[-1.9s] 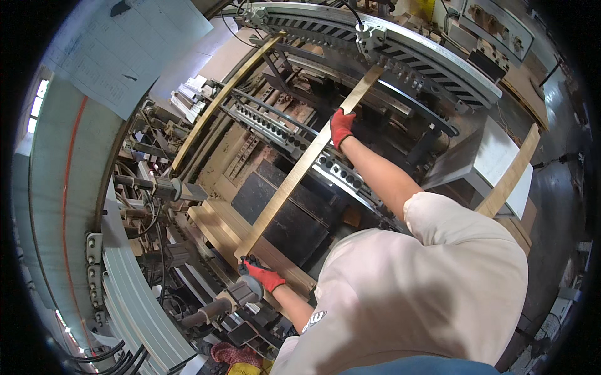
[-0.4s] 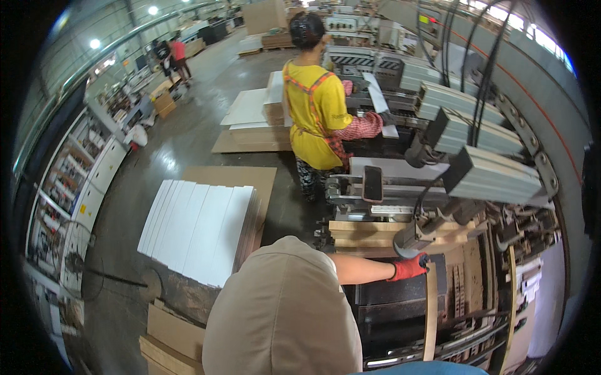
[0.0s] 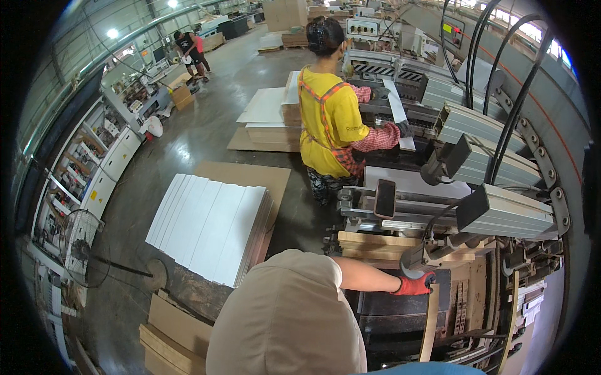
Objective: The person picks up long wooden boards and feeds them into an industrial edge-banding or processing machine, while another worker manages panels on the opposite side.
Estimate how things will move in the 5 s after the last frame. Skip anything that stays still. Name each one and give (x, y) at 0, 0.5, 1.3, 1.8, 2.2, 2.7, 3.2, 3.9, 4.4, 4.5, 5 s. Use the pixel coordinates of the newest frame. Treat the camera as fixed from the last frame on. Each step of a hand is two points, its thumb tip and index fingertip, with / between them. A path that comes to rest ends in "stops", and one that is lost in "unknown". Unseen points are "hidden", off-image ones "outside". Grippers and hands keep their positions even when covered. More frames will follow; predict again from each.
long light wooden board: (429, 336) (423, 361) (419, 365) (400, 341) (403, 337) (422, 269) (425, 260) (415, 253) (416, 262) stops
left hand: (429, 292)/(434, 276) (427, 292)/(431, 274) (410, 330)/(428, 323) (354, 291)/(366, 284) (346, 281)/(357, 275) (373, 269)/(370, 257) (383, 264)/(380, 252) (366, 266)/(368, 260) (376, 320)/(387, 314) (387, 340)/(403, 337) outside

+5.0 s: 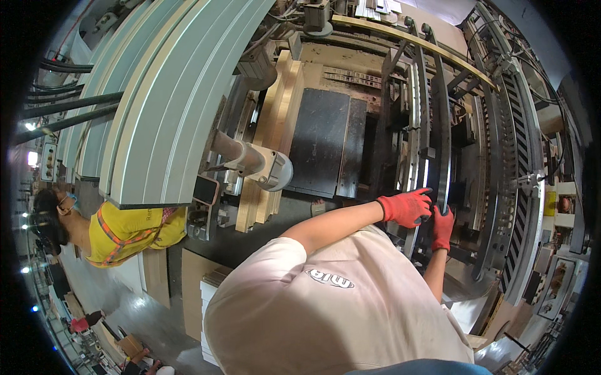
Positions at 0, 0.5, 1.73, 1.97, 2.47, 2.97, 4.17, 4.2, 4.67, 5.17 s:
long light wooden board: hidden hidden (457, 342) (457, 342) (456, 344) (473, 349) (439, 236) (436, 229) (443, 176) (427, 171)
left hand: (416, 223)/(426, 217) (418, 222)/(424, 218) (409, 222)/(422, 223) (413, 215)/(420, 210) (412, 213)/(424, 200) (420, 239)/(434, 211) (294, 157)/(295, 156) (293, 154)/(297, 156) (301, 133)/(291, 125) (325, 134)/(304, 125)
right hand: (435, 207)/(440, 206) (436, 205)/(442, 204) (437, 214)/(443, 210) (450, 230)/(459, 230) (429, 321)/(434, 332) (451, 319)/(455, 329) (468, 231)/(465, 223) (466, 227)/(462, 220) (464, 165)/(462, 170) (474, 169)/(465, 173)

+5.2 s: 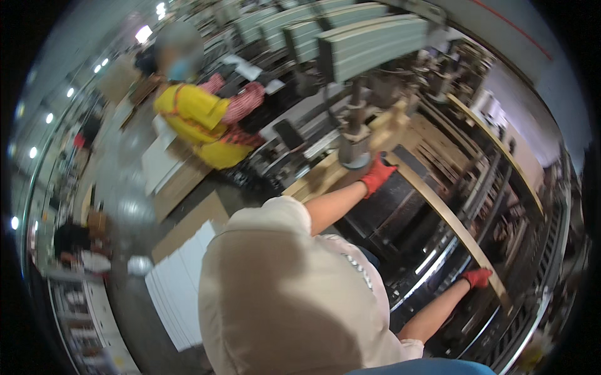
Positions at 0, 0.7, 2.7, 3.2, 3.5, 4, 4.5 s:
long light wooden board: (456, 225) (448, 217) (437, 223) (515, 269) (518, 364) (484, 216) (453, 244)
left hand: (394, 167)/(383, 152) (392, 167)/(379, 152) (375, 174)/(366, 164) (406, 221)/(412, 216) (398, 245)/(415, 231) (389, 180)/(401, 178) (363, 159)/(365, 162)
right hand: (492, 267)/(483, 269) (491, 266)/(483, 270) (470, 281)/(474, 281) (504, 298)/(513, 278) unknown

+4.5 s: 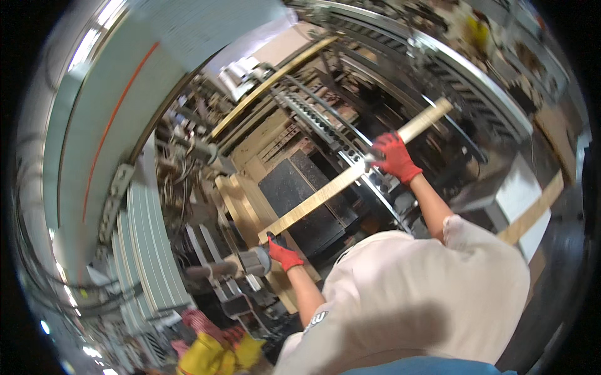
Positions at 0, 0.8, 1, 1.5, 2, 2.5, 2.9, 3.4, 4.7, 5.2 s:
long light wooden board: (355, 172) (347, 150) (350, 148) (346, 155) (348, 156) (344, 154) (341, 153) (347, 162) (319, 221) (295, 237)
left hand: (266, 234)/(269, 231) (265, 227)/(258, 229) (267, 222)/(261, 226) (266, 221)/(261, 225) (275, 219)/(266, 223) (276, 214)/(267, 220) (274, 216)/(266, 222) (282, 234)/(277, 240) (341, 306)/(326, 303) (320, 281)/(307, 286)
right hand: (372, 166)/(373, 147) (383, 113)/(394, 121) (385, 113)/(396, 121) (388, 113)/(399, 121) (391, 111)/(395, 119) (392, 107)/(397, 117) (385, 105)/(386, 112) (384, 121)/(385, 116) (305, 204)/(303, 212) (338, 183)/(334, 161)

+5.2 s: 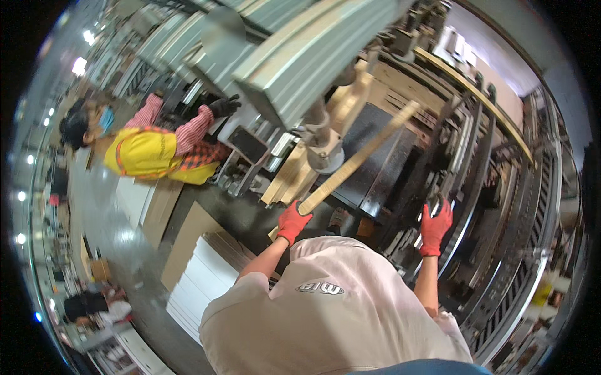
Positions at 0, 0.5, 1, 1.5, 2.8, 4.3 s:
long light wooden board: (346, 170) (341, 128) (336, 132) (335, 129) (336, 143) (336, 143)
left hand: (312, 215)/(299, 202) (322, 179)/(309, 173) (326, 174)/(313, 164) (317, 184)/(304, 177) (294, 213)/(289, 210) (292, 203)/(297, 209)
right hand: (426, 207)/(444, 197) (431, 228)/(438, 224) (432, 230)/(437, 227) (433, 231)/(438, 228) (439, 231)/(440, 228) (439, 230)/(438, 226)

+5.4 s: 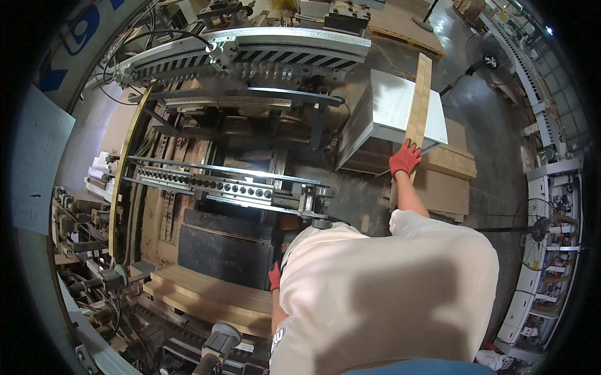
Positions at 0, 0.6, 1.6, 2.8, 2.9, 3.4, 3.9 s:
long light wooden board: (417, 117) (408, 66) (264, 191) (216, 184) (215, 184) (214, 183) (212, 192)
left hand: (276, 260)/(278, 258) (256, 245)/(258, 239) (232, 311)/(229, 306) (210, 305)/(209, 303) (211, 304)/(209, 302) (208, 302)/(206, 302) (208, 300)/(208, 301)
right hand: (397, 153)/(410, 139) (361, 105)/(387, 94) (278, 138)/(276, 137) (227, 129)/(228, 131) (226, 128)/(228, 131) (227, 125)/(230, 126) (226, 125)/(231, 124)

